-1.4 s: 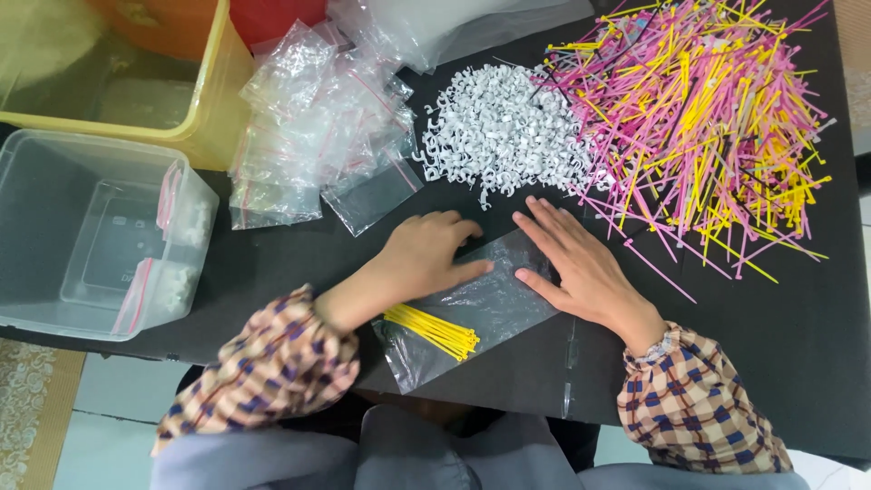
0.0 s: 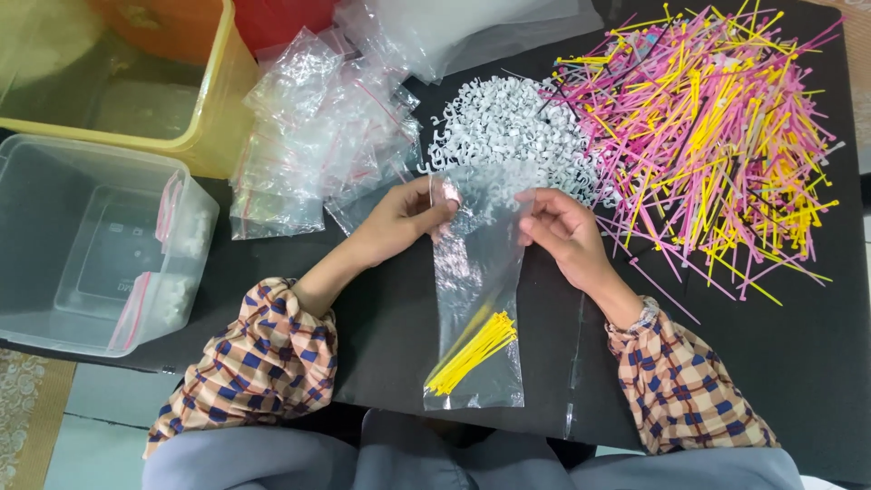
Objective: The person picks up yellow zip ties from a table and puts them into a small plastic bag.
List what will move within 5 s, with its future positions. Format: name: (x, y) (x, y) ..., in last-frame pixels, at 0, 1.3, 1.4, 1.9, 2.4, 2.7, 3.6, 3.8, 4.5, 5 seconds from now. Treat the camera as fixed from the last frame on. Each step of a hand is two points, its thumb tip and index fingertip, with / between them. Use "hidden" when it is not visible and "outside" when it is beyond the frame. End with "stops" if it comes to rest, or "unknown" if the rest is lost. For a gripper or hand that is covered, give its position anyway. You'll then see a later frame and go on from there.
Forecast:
clear plastic bag with yellow zip ties: (476, 293) (481, 310) (482, 310) (486, 315) (489, 314) (489, 309) (480, 306) (476, 300) (475, 297) (470, 296)
left hand: (455, 205)/(450, 214) (465, 225)/(468, 207) (470, 235)/(470, 205) (462, 231)/(465, 225) (450, 237)/(458, 244) (457, 244)/(460, 220) (454, 248)/(464, 238) (454, 247)/(462, 220) (452, 265)/(458, 246) (450, 245)/(461, 225)
right hand: (523, 222)/(519, 198) (530, 240)/(526, 195) (525, 239)/(521, 212) (534, 238)/(532, 238) (552, 240)/(527, 255) (528, 250)/(524, 213) (523, 253)/(519, 227) (520, 254)/(520, 240) (524, 261)/(514, 257) (517, 257)/(510, 231)

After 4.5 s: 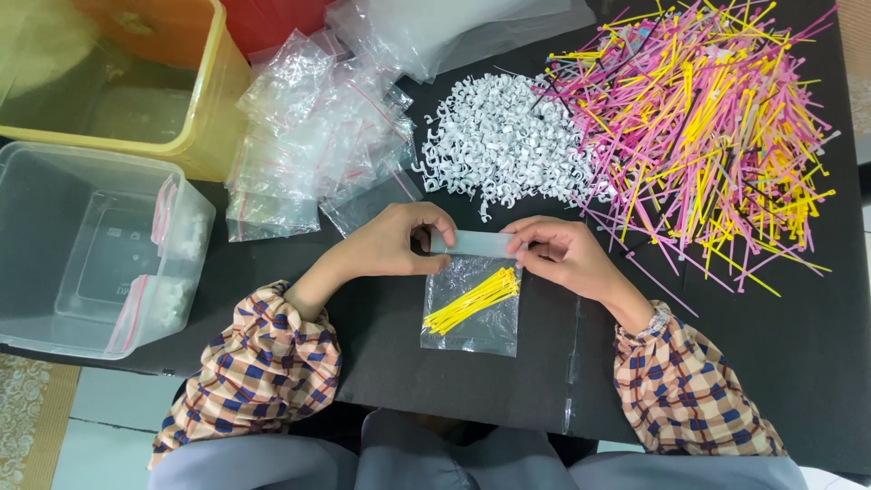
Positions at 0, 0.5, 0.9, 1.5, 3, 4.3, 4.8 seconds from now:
clear plastic bag with yellow zip ties: (471, 293) (466, 292) (483, 286) (478, 292) (479, 285) (496, 263) (486, 262)
left hand: (447, 261)/(453, 243) (445, 242)/(455, 222) (454, 245)/(460, 233) (460, 246)/(464, 233) (454, 267)/(461, 257) (466, 257)/(481, 235) (469, 249)/(467, 233)
right hand: (520, 256)/(510, 252) (513, 252)/(505, 226) (519, 248)/(513, 222) (518, 250)/(514, 236) (530, 248)/(520, 258) (526, 255)/(537, 221) (525, 248)/(526, 237)

